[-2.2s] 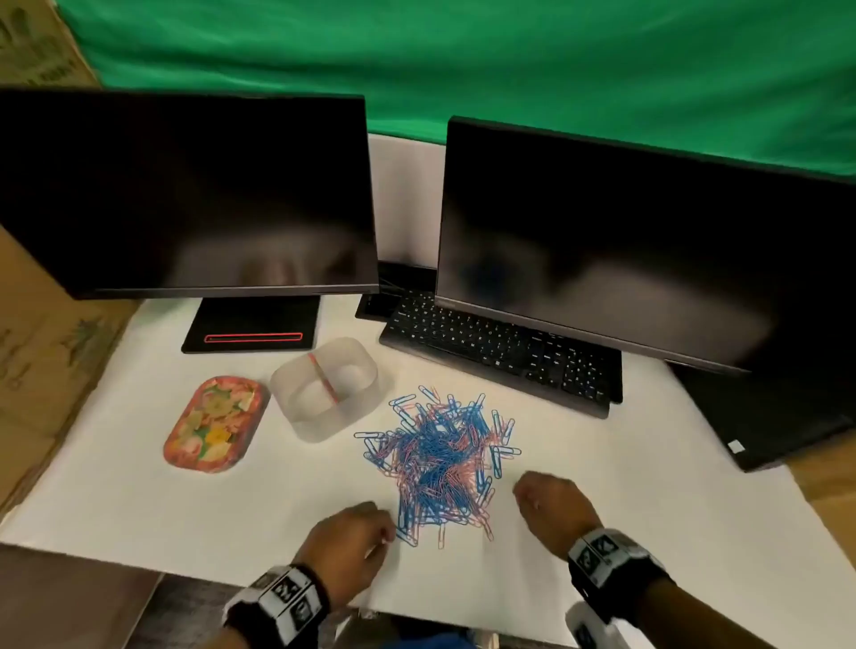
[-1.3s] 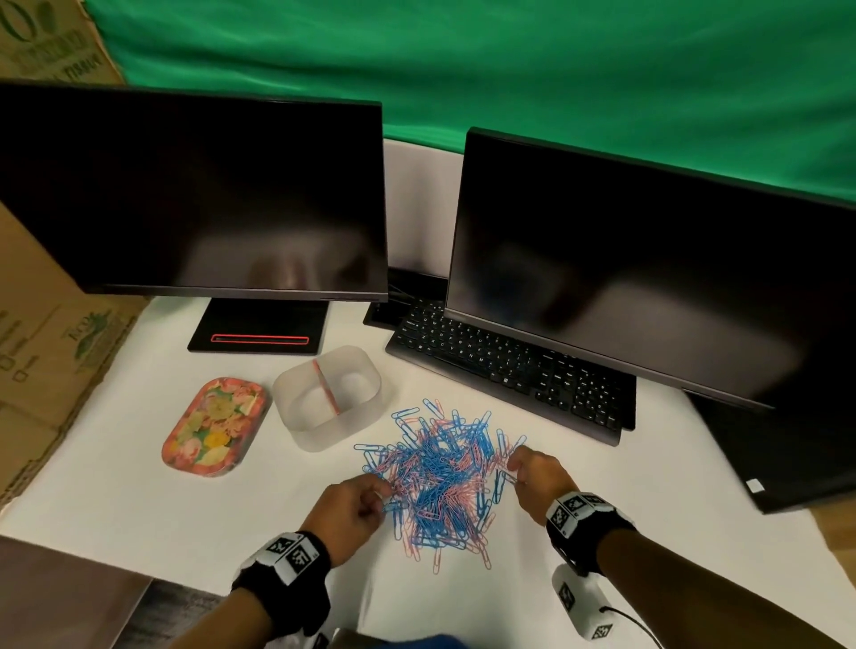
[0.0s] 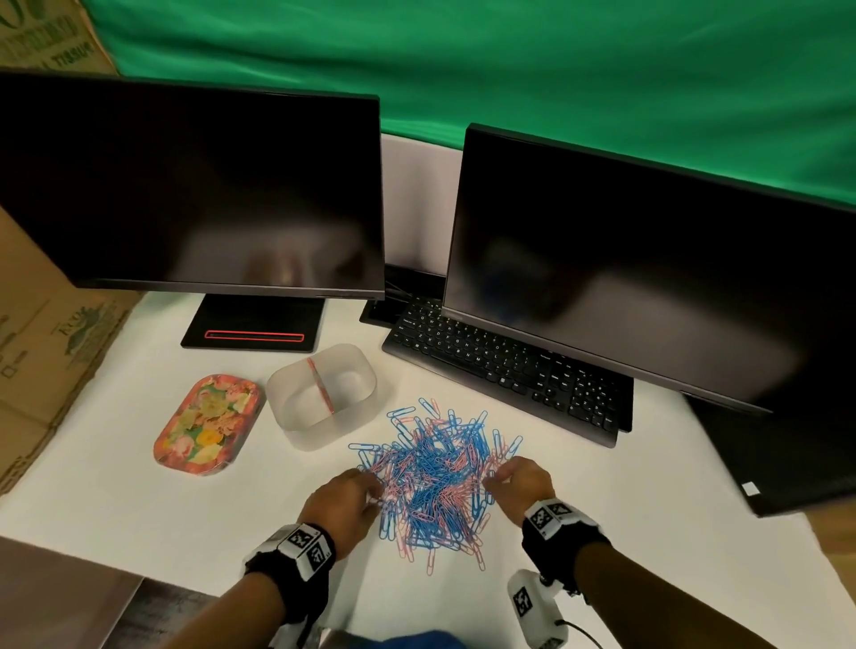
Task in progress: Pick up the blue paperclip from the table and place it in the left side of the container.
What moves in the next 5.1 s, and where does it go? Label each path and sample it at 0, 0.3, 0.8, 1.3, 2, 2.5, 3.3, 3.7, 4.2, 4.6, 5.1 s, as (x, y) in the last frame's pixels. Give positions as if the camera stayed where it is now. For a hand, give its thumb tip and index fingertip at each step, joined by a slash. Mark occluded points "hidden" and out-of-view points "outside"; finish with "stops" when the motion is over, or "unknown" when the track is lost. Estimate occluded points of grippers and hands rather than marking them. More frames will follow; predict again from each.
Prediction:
few blue paperclips: hidden hidden (359, 467) (305, 394) (303, 401) stops
few blue paperclips: hidden hidden (480, 465) (347, 401) hidden hidden hidden hidden hidden hidden hidden
small bunch of blue paperclips: hidden hidden hidden hidden hidden hidden hidden hidden (483, 454) (500, 455) (520, 456)
left hand: (377, 503)/(381, 493) (367, 505)/(360, 510) (353, 479)/(362, 474) (297, 404)/(305, 399) (326, 411)/(337, 409) (364, 526)/(381, 522) (345, 502)/(357, 478) (341, 477)/(349, 455) (363, 438)/(359, 454) (357, 454)/(358, 448) (356, 462)/(358, 456)
right hand: (490, 476)/(497, 479) (495, 483)/(497, 488) (479, 476)/(472, 472) (341, 398)/(337, 394) (394, 396)/(378, 400) (445, 528)/(439, 534) (403, 518)/(395, 518) (395, 488)/(387, 493) (474, 439)/(472, 437) (518, 454)/(506, 439) (529, 454)/(522, 457)

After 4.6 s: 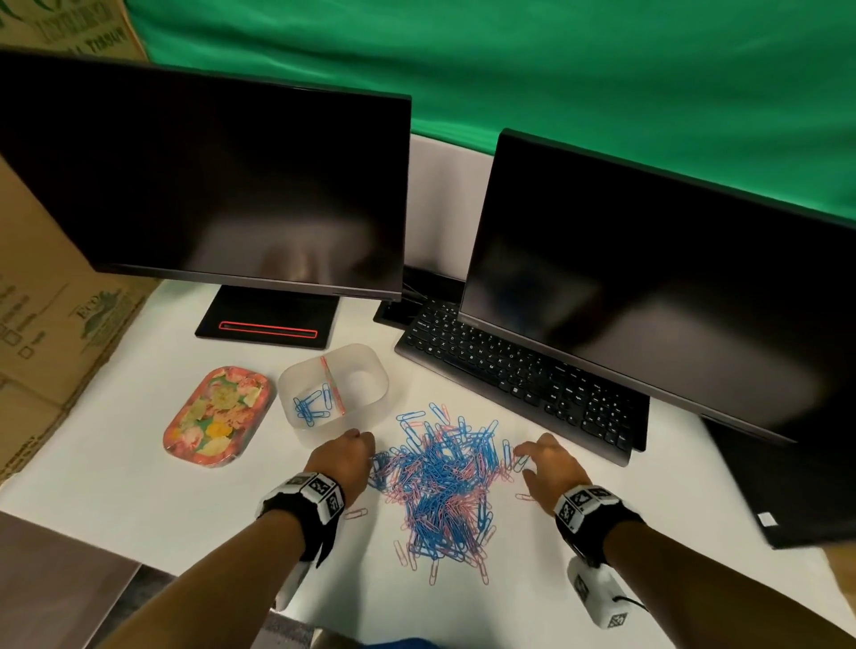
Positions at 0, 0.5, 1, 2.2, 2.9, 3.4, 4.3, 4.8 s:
small bunch of blue paperclips: hidden (366, 460) (344, 470) (372, 466) (323, 435) (306, 394) hidden hidden
small bunch of blue paperclips: (510, 467) (530, 469) (544, 472) hidden hidden hidden hidden hidden
left hand: (365, 456)/(366, 449) (363, 464)/(366, 459) (350, 456)/(354, 454) (369, 475)/(370, 477) (331, 407)/(340, 412) (300, 365)/(312, 362) (378, 458)/(367, 458) (375, 462)/(370, 466)
right hand: (528, 466)/(516, 450) (539, 468)/(532, 470) (542, 452)/(539, 459) (516, 444)/(508, 433) (442, 409)/(427, 414) (325, 380)/(311, 380) (476, 486)/(465, 493) (435, 528)/(434, 522)

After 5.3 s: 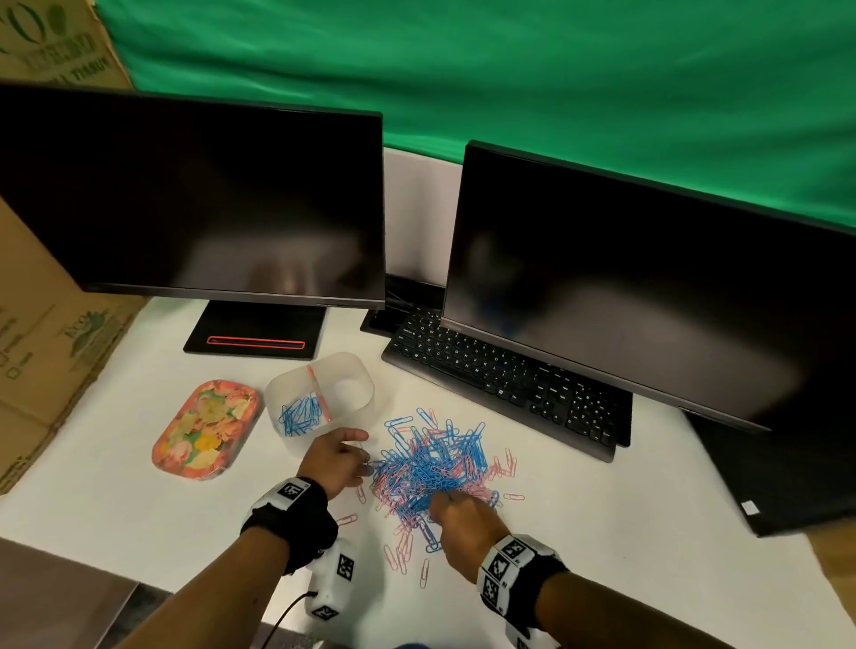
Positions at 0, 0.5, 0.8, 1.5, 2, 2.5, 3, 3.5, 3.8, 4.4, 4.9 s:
small bunch of blue paperclips: hidden hidden hidden (416, 469) (378, 461) (365, 456) (286, 406) (300, 409) hidden hidden hidden
left hand: (357, 458)/(367, 442) (351, 447)/(368, 441) (379, 452)/(391, 453) (412, 445)/(413, 451) (384, 441)/(390, 443) (372, 425)/(380, 434) (287, 363)/(297, 375) (289, 368)/(296, 369) (337, 397)/(342, 391) (399, 507)/(404, 508) (409, 523)/(437, 469)
right hand: (457, 523)/(435, 502) (461, 485)/(464, 496) (459, 481)/(465, 497) (451, 494)/(442, 492) (452, 522)/(448, 514) (453, 495)/(447, 491) (339, 410)/(335, 403) (330, 390)/(317, 392) (399, 413)/(384, 413) (438, 524)/(433, 518) (442, 524)/(446, 467)

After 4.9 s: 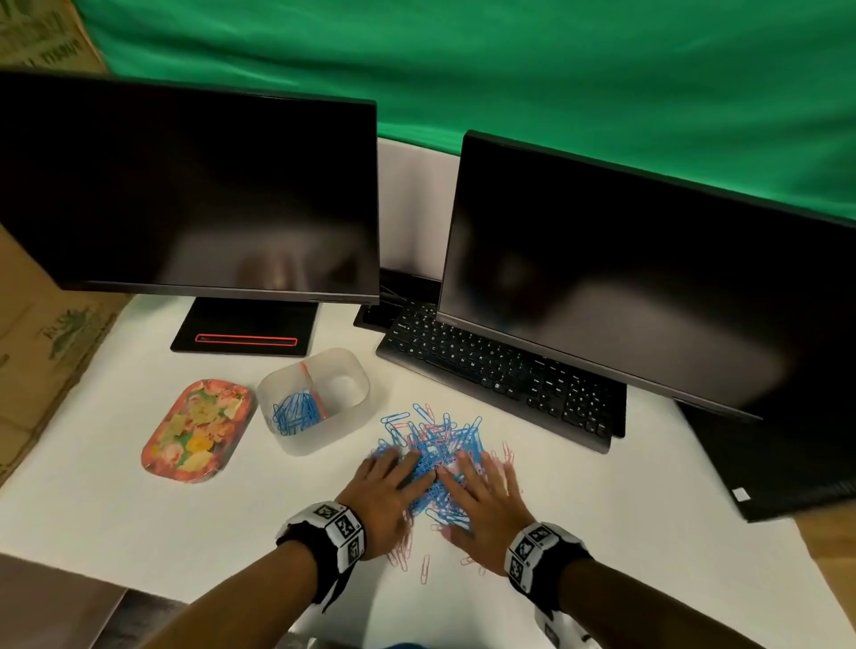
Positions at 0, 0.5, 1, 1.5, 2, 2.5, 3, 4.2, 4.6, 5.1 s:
pile of blue and pink paperclips: (436, 466) (442, 476) (359, 460) stops
small bunch of blue paperclips: hidden hidden hidden hidden hidden hidden hidden (328, 422) (268, 402) hidden
small bunch of blue paperclips: hidden hidden hidden hidden hidden hidden hidden (382, 405) (317, 386) hidden
left hand: (408, 520)/(435, 466) (397, 496)/(408, 492) (421, 488)/(426, 494) (400, 466)/(418, 459) (418, 485)/(424, 487) (391, 470)/(412, 457) (417, 493)/(422, 487) (329, 402)/(337, 410) (268, 372)/(283, 383) (301, 404)/(314, 403)
right hand: (442, 520)/(444, 463) (482, 489)/(476, 478) (459, 480)/(451, 485) (467, 470)/(461, 455) (464, 465)/(453, 467) (451, 476)/(446, 481) (475, 459)/(463, 449) (370, 391)/(360, 394) (307, 371)/(305, 374) (378, 391)/(366, 393)

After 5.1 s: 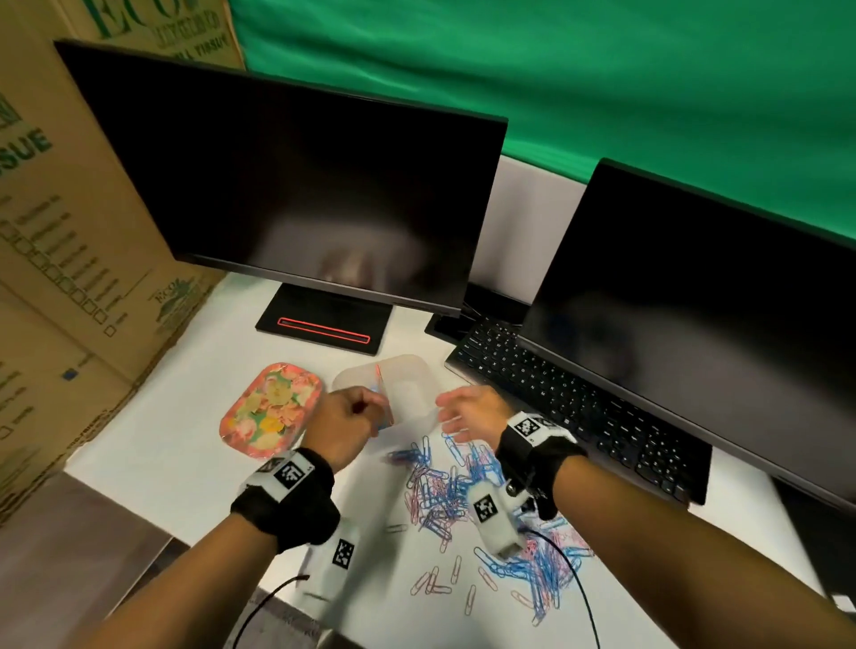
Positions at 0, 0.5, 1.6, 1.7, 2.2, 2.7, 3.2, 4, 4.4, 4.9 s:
few blue paperclips: hidden hidden hidden hidden hidden hidden (411, 436) hidden hidden (349, 387)
few blue paperclips: hidden hidden (430, 454) (430, 456) hidden hidden hidden hidden hidden (381, 378)
left hand: (375, 407)/(388, 409) (405, 472)/(416, 461) (407, 466)/(412, 457) (415, 469)/(417, 464) (425, 449)/(422, 444) (421, 449)/(411, 433) (405, 449)/(420, 431) (403, 459)/(400, 455) (397, 458)/(396, 462) (369, 392)/(373, 389)
right hand: (449, 407)/(437, 406) (464, 455)/(452, 460) (434, 460)/(430, 462) (435, 458)/(431, 459) (471, 457)/(489, 468) (455, 452)/(472, 467) (479, 458)/(460, 448) (464, 454)/(465, 452) (456, 447)/(463, 455) (385, 390)/(396, 403)

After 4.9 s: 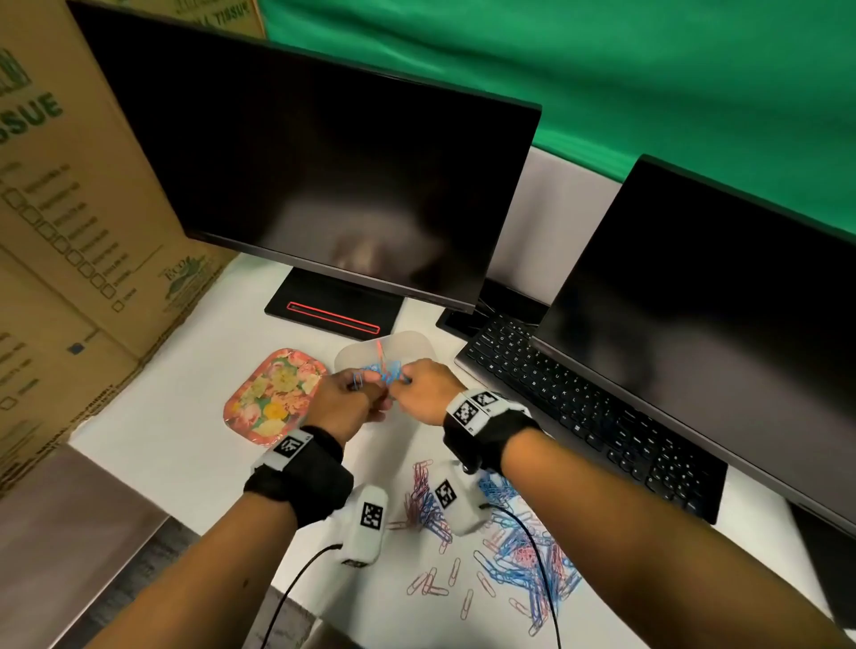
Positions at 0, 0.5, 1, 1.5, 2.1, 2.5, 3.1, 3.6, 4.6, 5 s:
few blue paperclips: hidden hidden hidden hidden hidden hidden (490, 462) (476, 462) (526, 488) (502, 462)
left hand: (378, 387)/(382, 384) (357, 390)/(355, 368) (452, 438)/(462, 435) (437, 442)/(440, 434) (435, 439)/(443, 440) (449, 459)/(447, 462) (440, 458)/(442, 460) (430, 454)/(438, 439) (455, 486)/(459, 485) (439, 447)/(439, 441)
right hand: (395, 386)/(405, 401) (387, 363)/(382, 361) (538, 451)/(522, 463) (509, 434)/(498, 430) (498, 441)/(485, 425) (492, 429)/(491, 429) (486, 463)/(484, 462) (465, 463)/(463, 470) (531, 482)/(519, 466) (498, 448)/(483, 442)

